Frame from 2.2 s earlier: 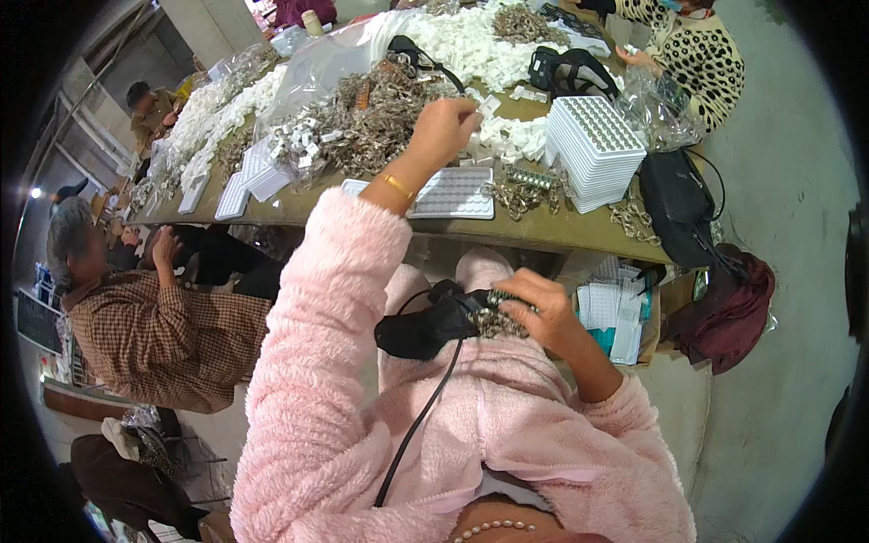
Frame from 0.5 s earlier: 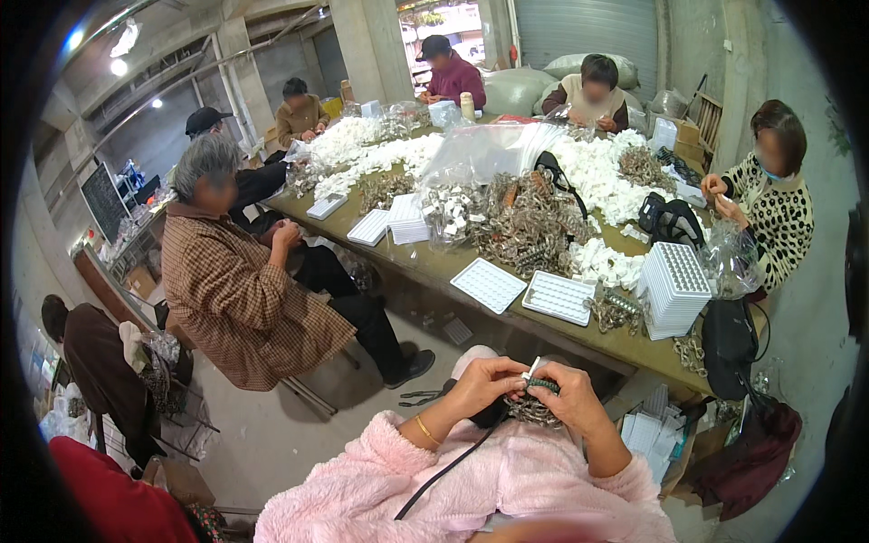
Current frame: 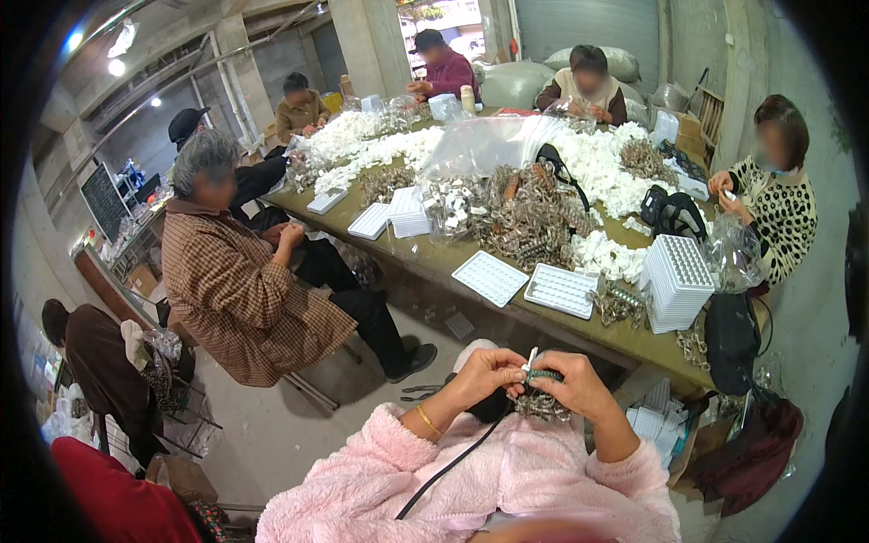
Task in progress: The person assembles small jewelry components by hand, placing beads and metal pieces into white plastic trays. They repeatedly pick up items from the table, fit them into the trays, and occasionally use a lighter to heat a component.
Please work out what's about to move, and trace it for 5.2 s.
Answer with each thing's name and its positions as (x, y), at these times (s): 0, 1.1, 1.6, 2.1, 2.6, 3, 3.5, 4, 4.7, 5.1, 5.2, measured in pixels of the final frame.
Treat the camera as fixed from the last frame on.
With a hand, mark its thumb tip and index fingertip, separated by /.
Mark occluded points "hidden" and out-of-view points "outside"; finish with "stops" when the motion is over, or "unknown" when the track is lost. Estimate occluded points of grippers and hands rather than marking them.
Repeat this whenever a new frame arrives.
green circuit board strip with wire bundles: (540, 392) (544, 383) (559, 368) (533, 421) stops
small white hinged plastic case: (530, 361) (533, 347) (508, 326) (520, 344) (529, 355) (524, 356) (476, 316) (505, 327) (511, 328) stops
small circuit board with coiled light wire: hidden hidden (530, 355) (538, 381) (538, 366) (534, 364) (512, 322) (544, 333) (560, 350) (553, 353) (551, 353)
left hand: (523, 372)/(528, 367) (528, 362)/(530, 358) (504, 337)/(510, 333) (517, 358)/(522, 351) (529, 370)/(530, 354) (529, 370)/(533, 356) (488, 322)/(492, 314) (514, 338)/(518, 325) (519, 336)/(526, 326) (523, 340)/(528, 323) (522, 340)/(533, 326)
right hand: (533, 383)/(533, 370) (543, 370)/(544, 358) (560, 355)/(565, 344) (548, 384)/(549, 373) (538, 375)/(546, 366) (539, 373)/(542, 367) (583, 300)/(584, 295) (549, 312)/(549, 302) (536, 344)/(538, 340) stops

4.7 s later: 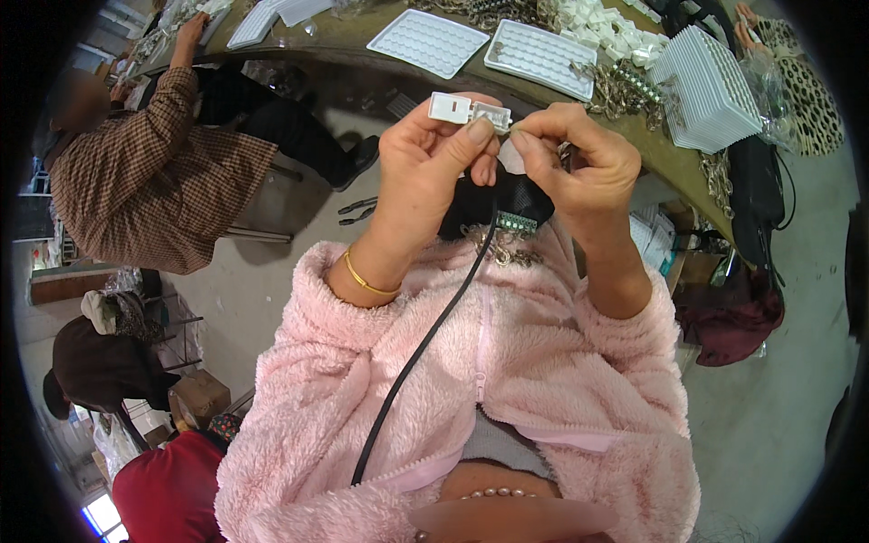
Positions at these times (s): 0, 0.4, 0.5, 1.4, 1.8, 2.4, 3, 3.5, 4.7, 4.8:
small white hinged plastic case: (470, 113) (473, 117) (476, 112) (472, 115) (439, 105) (434, 108) (439, 96) (449, 97) stops
small circuit board with coiled light wire: (559, 152) (547, 156) (544, 155) (479, 150) (458, 150) (453, 156) (458, 147) (472, 153) stops
left hand: (487, 126)/(497, 109) (495, 132)/(501, 104) (493, 132)/(509, 108) (479, 142)/(485, 123) (440, 123)/(452, 117) (434, 125)/(448, 122) (439, 118)/(453, 110) (458, 125)/(470, 120) stops
right hand: (517, 138)/(521, 132) (513, 144)/(516, 135) (509, 144)/(513, 127) (483, 140)/(482, 131) (501, 42)/(508, 39) (502, 54)/(493, 45) (504, 53)/(501, 41) (466, 113)/(460, 103) stops

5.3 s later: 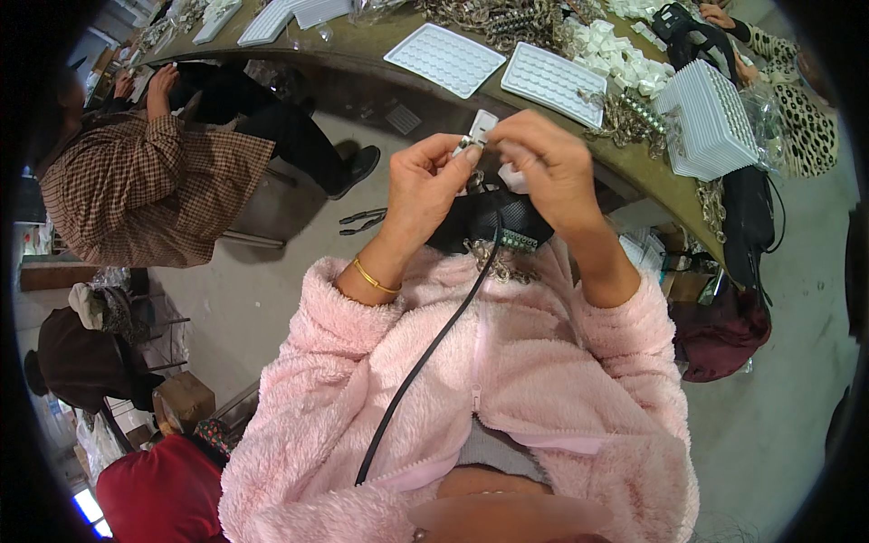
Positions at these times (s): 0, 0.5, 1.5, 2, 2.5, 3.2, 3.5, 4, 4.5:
small white hinged plastic case: (477, 134) (517, 172) (517, 184) (533, 180) (534, 178) (532, 178) (525, 178) (458, 129) (440, 119)
small circuit board with coiled light wire: (478, 181) (506, 212) (519, 209) (536, 206) (532, 197) (516, 213) (507, 207) (460, 171) hidden
empty white plastic tray: (444, 60) (444, 60) (444, 60) (444, 60) (444, 60) (444, 60) (444, 60) (444, 60) (461, 54)
left hand: (475, 150)/(482, 148) (501, 172)/(515, 182) (503, 173)/(521, 172) (523, 184)/(530, 178) (529, 177)/(537, 175) (529, 184)/(532, 184) (523, 182)/(525, 179) (450, 130)/(462, 132) (467, 110)/(470, 102)
right hand: (503, 142)/(497, 133) (514, 154)/(510, 148) (516, 188)/(526, 162) (598, 184)/(619, 163) (604, 176)/(609, 170) (552, 187)/(558, 182) (549, 186)/(552, 179) (484, 127)/(487, 120) (513, 107)/(519, 103)

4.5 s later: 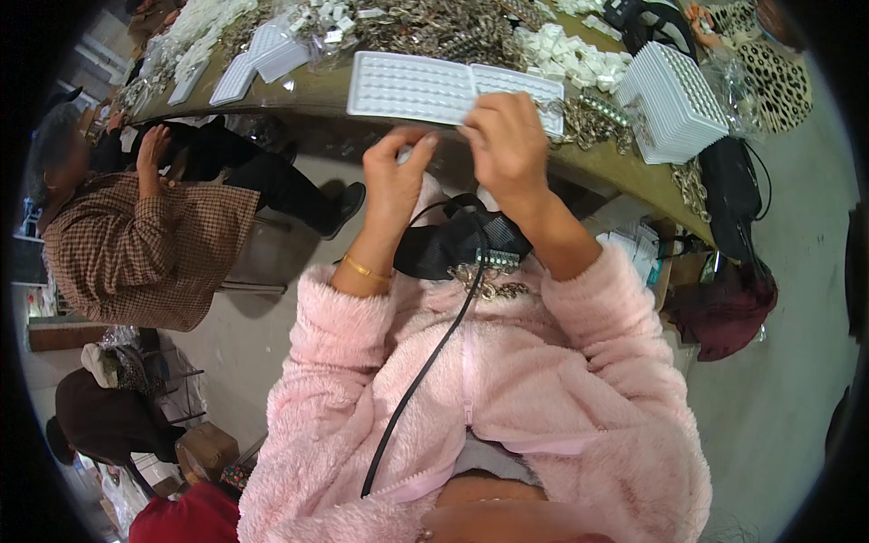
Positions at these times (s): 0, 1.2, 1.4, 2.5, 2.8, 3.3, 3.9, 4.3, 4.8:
small white hinged plastic case: (405, 155) hidden hidden hidden hidden hidden hidden (447, 210) hidden
empty white plastic tray: (413, 88) (480, 87) (480, 89) (478, 230) (574, 235) (634, 281) hidden hidden hidden
empty white plastic tray: (527, 92) (487, 118) (473, 119) (480, 240) (571, 241) (635, 287) hidden hidden hidden
green circuit board strip with wire bundles: (597, 117) (597, 117) (597, 117) (597, 117) (597, 117) (597, 117) (580, 117) (584, 117) (588, 107)
left hand: (429, 141)/(432, 133) (455, 117)/(451, 113) (443, 121)/(440, 113) (419, 188)/(417, 182) (412, 194)/(412, 191) (401, 203)/(413, 211) (434, 206)/(450, 214) (440, 191)/(453, 201) (568, 120)/(556, 90)
right hand: (471, 132)/(476, 127) (520, 131)/(530, 127) (520, 143)/(525, 136) (521, 236)/(529, 233) (601, 256)/(606, 254) (629, 279)/(634, 277) (597, 129)/(598, 119) (603, 119)/(608, 96) (594, 116)/(602, 94)

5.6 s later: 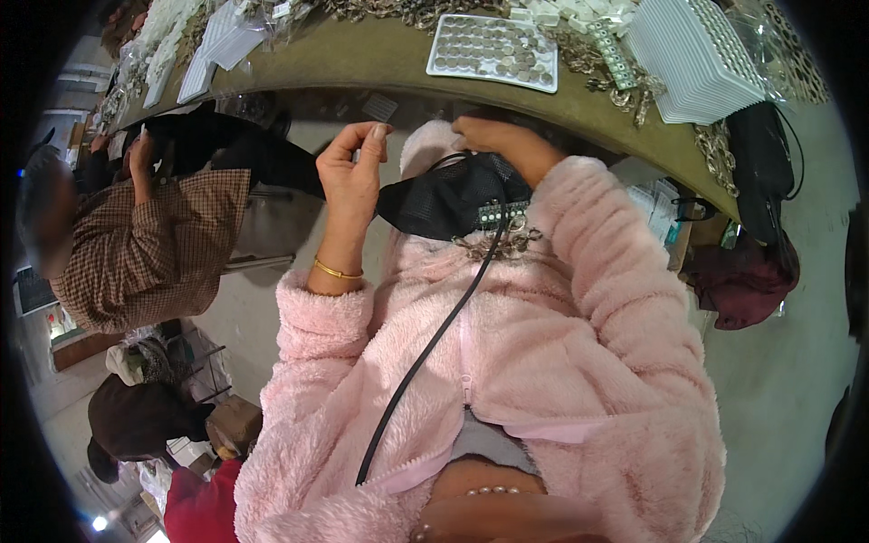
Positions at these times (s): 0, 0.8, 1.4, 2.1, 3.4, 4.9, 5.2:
small circuit board with coiled light wire: hidden (507, 151) (563, 191) (620, 183) (563, 186) (561, 212) (567, 213)
left hand: (381, 130)/(388, 134) (476, 153)/(488, 144) (538, 208)/(545, 209) (534, 28)/(535, 22) (517, 185)/(521, 190) (516, 196)/(502, 189) (512, 183)/(502, 169)
right hand: (457, 143)/(449, 131) (496, 150)/(505, 127) (546, 212)/(546, 185) (622, 188)/(613, 151) (522, 194)/(536, 172) (524, 203)/(518, 158) (520, 192)/(520, 138)

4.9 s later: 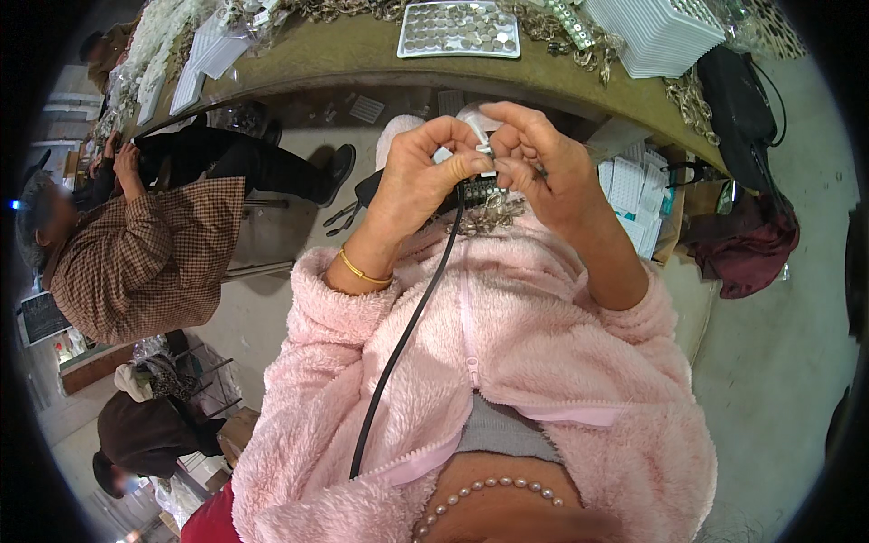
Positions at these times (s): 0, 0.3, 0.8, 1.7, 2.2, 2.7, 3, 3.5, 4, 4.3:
small circuit board with coiled light wire: (534, 167) (539, 166) (548, 164) (540, 168) (496, 162) (460, 159) (457, 159) (450, 155) (463, 149) (452, 171)
small white hinged plastic case: (479, 136) (476, 125) (463, 125) (480, 129) (469, 117) (446, 105) (442, 103) (445, 78) (453, 78) (456, 100)
left hand: (488, 157)/(475, 154) (482, 145)/(471, 133) (470, 138)/(477, 119) (473, 146)/(488, 137) (475, 145)/(474, 124) (445, 128)/(457, 124) (443, 127)/(454, 122) (446, 103)/(457, 104) (460, 108)/(466, 104) (454, 112)/(467, 119)
right hand: (498, 164)/(484, 119) (492, 154)/(482, 98) (502, 155)/(505, 150) (487, 165)/(507, 137) (478, 147)/(478, 137) (518, 44)/(525, 44) (518, 40)/(517, 31) (508, 41)/(500, 28) (470, 102)/(463, 92) (508, 56)/(503, 51)

